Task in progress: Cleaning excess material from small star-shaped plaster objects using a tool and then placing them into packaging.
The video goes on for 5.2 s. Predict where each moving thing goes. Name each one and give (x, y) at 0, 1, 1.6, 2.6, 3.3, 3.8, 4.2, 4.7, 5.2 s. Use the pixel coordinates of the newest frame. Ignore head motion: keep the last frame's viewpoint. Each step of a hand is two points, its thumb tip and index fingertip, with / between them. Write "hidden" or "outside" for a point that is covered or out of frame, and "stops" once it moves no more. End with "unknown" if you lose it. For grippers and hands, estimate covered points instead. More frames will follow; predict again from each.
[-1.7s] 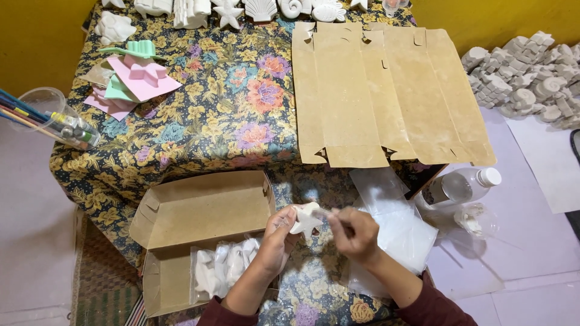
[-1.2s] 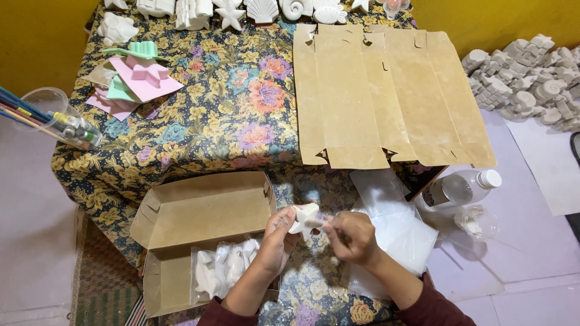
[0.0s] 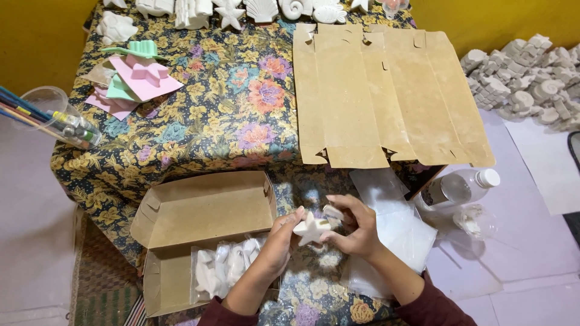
white plaster star: (311, 229) (306, 208) stops
small folded sandpaper piece: (333, 214) (316, 213) (315, 216) (317, 212) (318, 213) (320, 210) (320, 211) (327, 202) (323, 225)
left hand: (301, 210)/(313, 222) (308, 215)/(307, 201) (312, 219)/(313, 205) (305, 217)/(304, 202) (307, 218)/(309, 203) (307, 218)/(309, 204) (307, 218)/(306, 203) (306, 219)/(303, 203) (303, 216)/(314, 212)
right hand: (322, 241)/(328, 206) (326, 218)/(328, 216) (326, 221)/(328, 217) (329, 218)/(328, 209) (327, 221)/(330, 216) (328, 218)/(333, 217) (329, 219)/(333, 217) (335, 211)/(339, 211) (327, 222)/(331, 225)

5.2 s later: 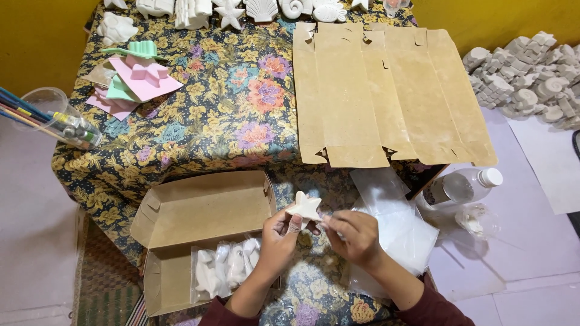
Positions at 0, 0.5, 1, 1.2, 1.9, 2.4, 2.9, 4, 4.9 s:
white plaster star: (304, 208) (301, 214) (302, 208) (305, 212) (304, 209) (306, 212) (316, 216) (309, 218) (308, 217)
small folded sandpaper piece: (322, 224) (334, 189) (316, 220) (324, 203) (316, 216) (325, 196) (343, 210) (319, 221) (319, 227)
left hand: (302, 215)/(313, 211) (290, 210)/(309, 206) (304, 217)/(307, 199) (308, 219)/(310, 202) (308, 218)/(310, 201) (309, 219)/(312, 203) (301, 220)/(320, 214) (300, 214)/(313, 203) (297, 214)/(315, 208)
right hand: (326, 221)/(330, 223) (341, 201)/(342, 198) (326, 220)/(326, 215) (330, 215)/(335, 214) (326, 221)/(328, 217) (335, 209)/(336, 208) (327, 217)/(325, 207) (331, 220)/(334, 227) (327, 227)/(329, 229)

